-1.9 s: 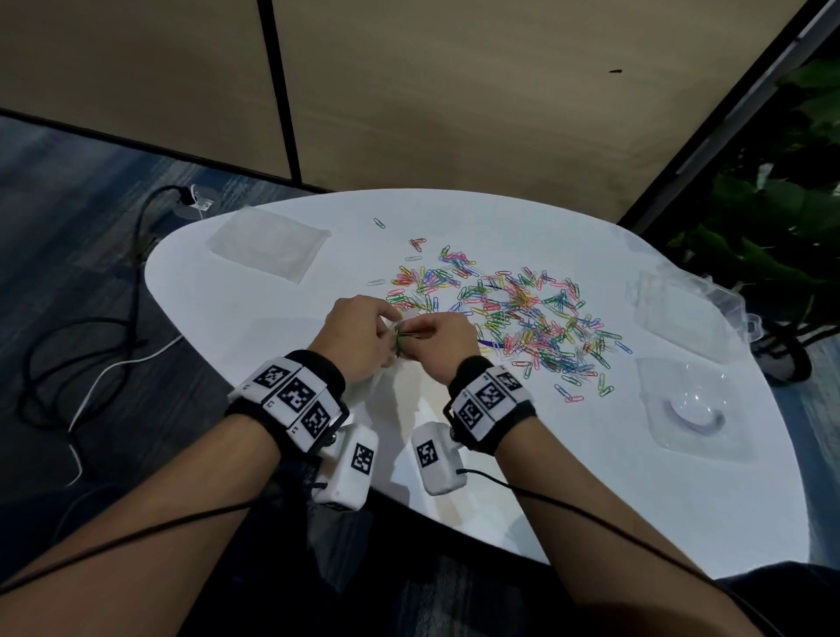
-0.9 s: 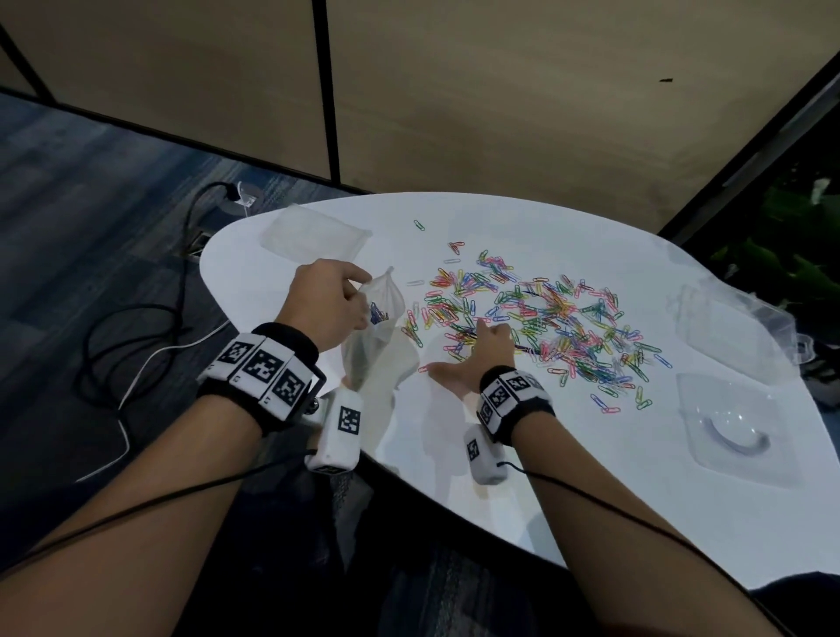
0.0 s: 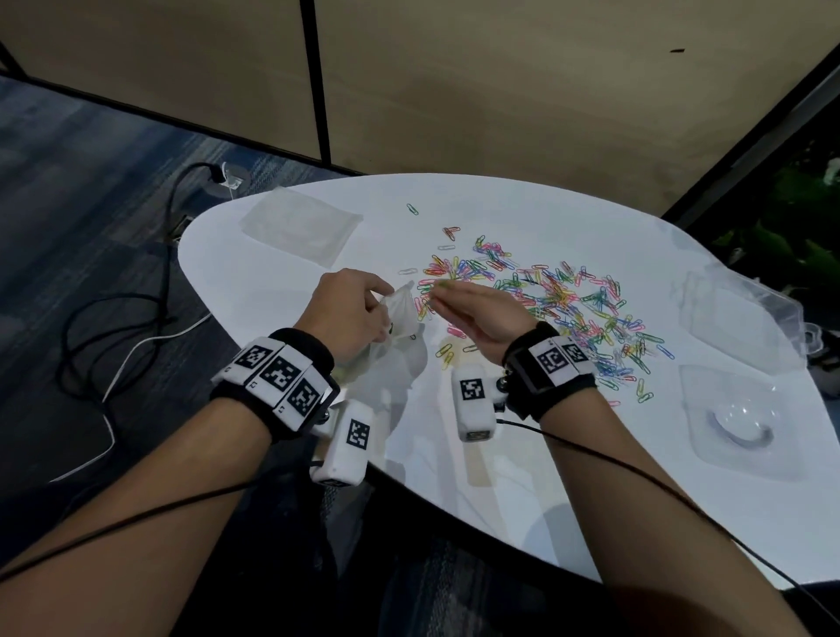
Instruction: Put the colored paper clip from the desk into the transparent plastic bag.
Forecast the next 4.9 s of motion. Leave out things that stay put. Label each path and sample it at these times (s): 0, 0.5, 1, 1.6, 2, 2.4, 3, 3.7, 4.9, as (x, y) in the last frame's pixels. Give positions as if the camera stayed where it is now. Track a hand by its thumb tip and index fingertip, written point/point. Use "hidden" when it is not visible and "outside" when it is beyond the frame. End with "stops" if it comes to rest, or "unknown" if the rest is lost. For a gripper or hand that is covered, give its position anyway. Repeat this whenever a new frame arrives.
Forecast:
transparent plastic bag: (394, 328) (360, 317) (354, 315) (381, 323) (404, 333) (384, 341) (386, 321) (422, 334) (459, 340)
bunch of colored paper clips: hidden hidden hidden (467, 326) (423, 320) (400, 309) hidden hidden hidden
left hand: (374, 309)/(386, 296) (341, 286)/(350, 271) (337, 283)/(349, 268) (369, 299)/(382, 288) (396, 311)/(408, 300) (389, 306)/(398, 294) (375, 297)/(388, 286) (411, 322)/(426, 309) (444, 329)/(455, 315)
right hand: (439, 294)/(436, 288) (427, 259)/(414, 256) (409, 349)/(397, 317) (470, 322)/(469, 320) (424, 320)/(424, 319) (415, 310)/(400, 310) (465, 373)/(458, 334) (529, 338)/(530, 343) (565, 365)/(546, 341)

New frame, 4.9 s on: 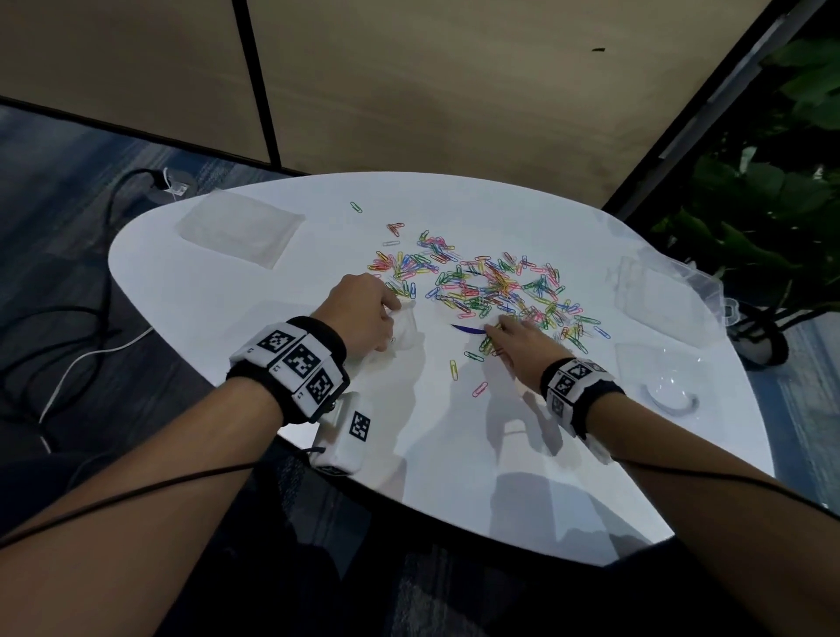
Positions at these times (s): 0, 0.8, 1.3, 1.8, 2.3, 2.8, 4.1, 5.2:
transparent plastic bag: (396, 331) (448, 346) (429, 358) (425, 338) (434, 343) (433, 348) (441, 342) (486, 355)
bunch of colored paper clips: (491, 335) (469, 315) (448, 336) hidden hidden hidden hidden hidden
bunch of colored paper clips: hidden hidden hidden hidden (528, 342) (460, 331) hidden hidden
left hand: (379, 320)/(393, 307) (442, 315)/(450, 300) (437, 315)/(448, 303) (414, 308)/(424, 294) (427, 317)/(436, 303) (435, 322)/(442, 309) (432, 328)/(440, 307) (499, 315)/(505, 298)
right hand: (507, 350)/(490, 329) (476, 302)/(474, 300) (460, 340)/(440, 332) (483, 378)/(463, 345) (538, 336)/(528, 337) (465, 327)/(464, 327) (516, 379)/(499, 346) (519, 328)/(520, 314)

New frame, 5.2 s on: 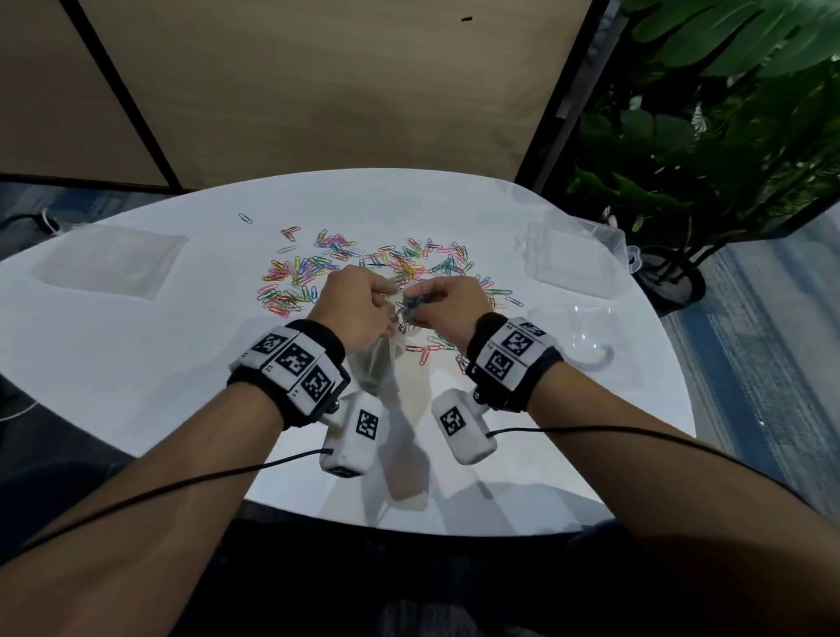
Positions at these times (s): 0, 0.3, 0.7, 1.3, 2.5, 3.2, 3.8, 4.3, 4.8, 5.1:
transparent plastic bag: (381, 349) (379, 351) (379, 342) (354, 346) (362, 341) (353, 344) stops
bunch of colored paper clips: hidden hidden hidden hidden hidden (436, 309) (371, 300) (366, 316) hidden hidden
left hand: (384, 306)/(392, 287) (384, 305)/(396, 292) (364, 311)/(374, 292) (334, 308)/(342, 292) (346, 306)/(358, 291) (337, 306)/(345, 292) (346, 310)/(358, 297) (344, 303)/(355, 291) (336, 304)/(347, 291) (336, 305)/(345, 293)
right hand: (410, 315)/(405, 302) (407, 314)/(389, 318) (452, 335)/(469, 299) (457, 312)/(451, 306) (454, 356)/(483, 316) (452, 310)/(442, 308) (373, 297)/(369, 296) (382, 296)/(360, 297) (443, 334)/(432, 301) (470, 311)/(460, 303)

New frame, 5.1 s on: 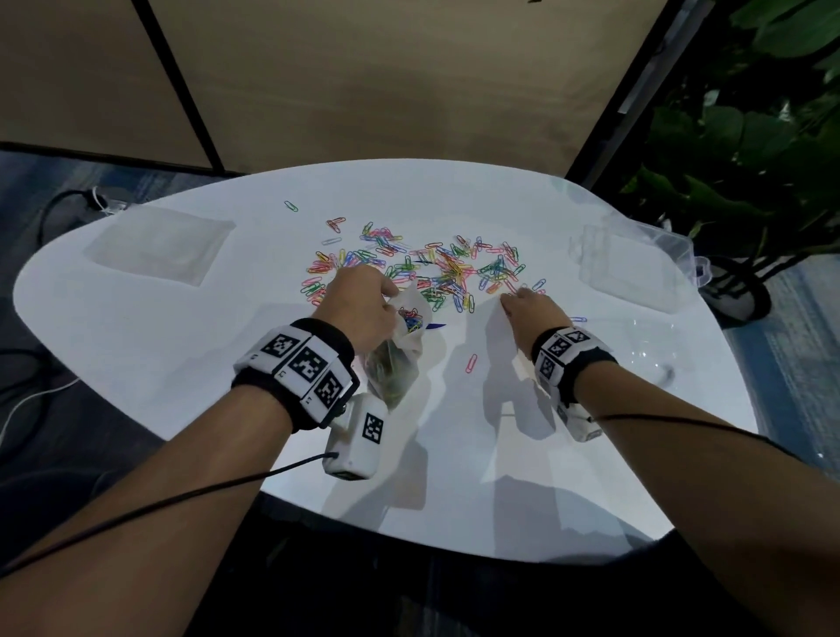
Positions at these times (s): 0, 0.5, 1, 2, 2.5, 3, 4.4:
bunch of colored paper clips: hidden (501, 290) (413, 313) hidden hidden hidden hidden
bunch of colored paper clips: hidden hidden hidden hidden (506, 300) (413, 327) hidden
right hand: (520, 316)/(508, 307) (508, 283)/(508, 277) (425, 307)/(412, 307) (504, 339)/(498, 331) (506, 290)/(508, 289) (414, 317)/(401, 327) (486, 280)/(487, 282)

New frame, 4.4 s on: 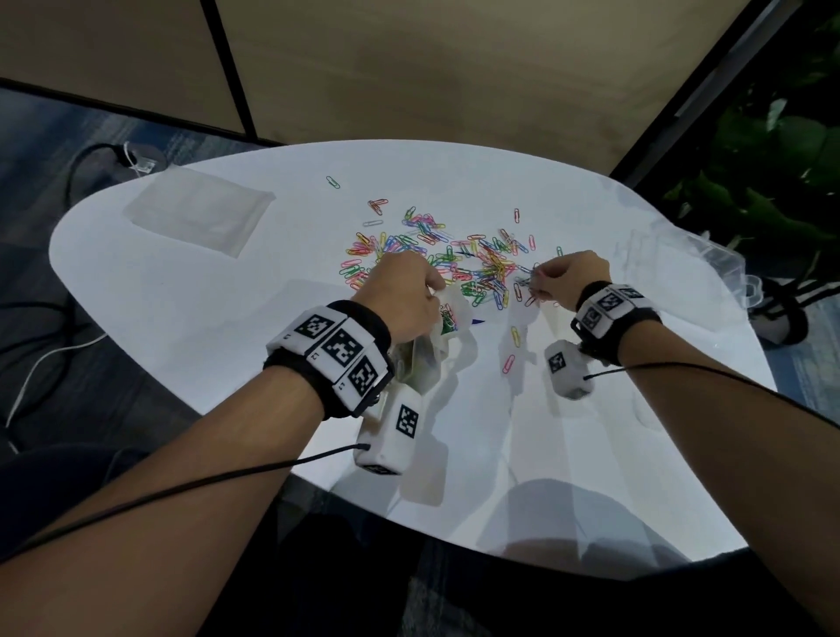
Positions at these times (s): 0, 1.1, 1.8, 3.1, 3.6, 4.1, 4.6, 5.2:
transparent plastic bag: (428, 341) (422, 341) (422, 338) (422, 337) (416, 323) (422, 330) (435, 336) (404, 315)
bunch of colored paper clips: hidden hidden hidden hidden (520, 285) (523, 299) (458, 301) hidden
left hand: (431, 297)/(441, 283) (427, 287)/(437, 273) (415, 288)/(426, 277) (424, 290)/(433, 276) (415, 281)/(429, 265) (428, 285)/(431, 280) (438, 283)/(443, 299) (395, 263)/(399, 273)
right hand: (530, 279)/(530, 281) (519, 233)/(506, 232) (494, 260)/(489, 257) (518, 238)/(507, 234) (529, 287)/(532, 284) (534, 293)/(525, 286) (458, 307)/(457, 300) (487, 319)/(496, 295)

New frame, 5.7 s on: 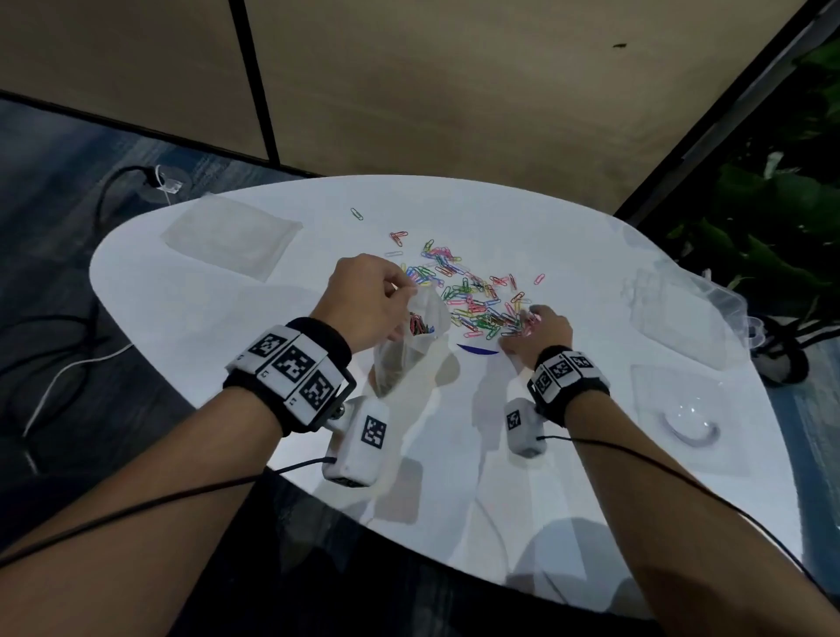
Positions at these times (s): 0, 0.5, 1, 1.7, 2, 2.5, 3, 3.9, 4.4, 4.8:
transparent plastic bag: (408, 338) (412, 340) (409, 345) (408, 338) (403, 336) (413, 339) (401, 353) (408, 335) (399, 336) (359, 296)
bunch of colored paper clips: (524, 322) (510, 322) (434, 312) hidden hidden hidden hidden hidden hidden hidden
bunch of colored paper clips: hidden hidden hidden (464, 319) (478, 325) (464, 295) (425, 322) hidden hidden hidden
bunch of colored paper clips: hidden hidden hidden hidden hidden hidden hidden (492, 304) (440, 289) hidden
left hand: (411, 290)/(414, 295) (417, 290)/(419, 296) (423, 293)/(426, 302) (403, 290)/(408, 295) (402, 288)/(404, 293) (412, 291)/(415, 298) (413, 293)/(419, 301) (409, 288)/(410, 293) (405, 289)/(407, 295) (334, 255)/(340, 263)
right hand: (504, 336)/(531, 311) (522, 322)/(512, 323) (444, 311)/(436, 302) (480, 337)/(469, 309) (493, 325)/(485, 326) (470, 296)/(463, 289) (442, 319)/(423, 319) (506, 300)/(500, 309) (446, 288)/(438, 283) (412, 226)/(398, 225)

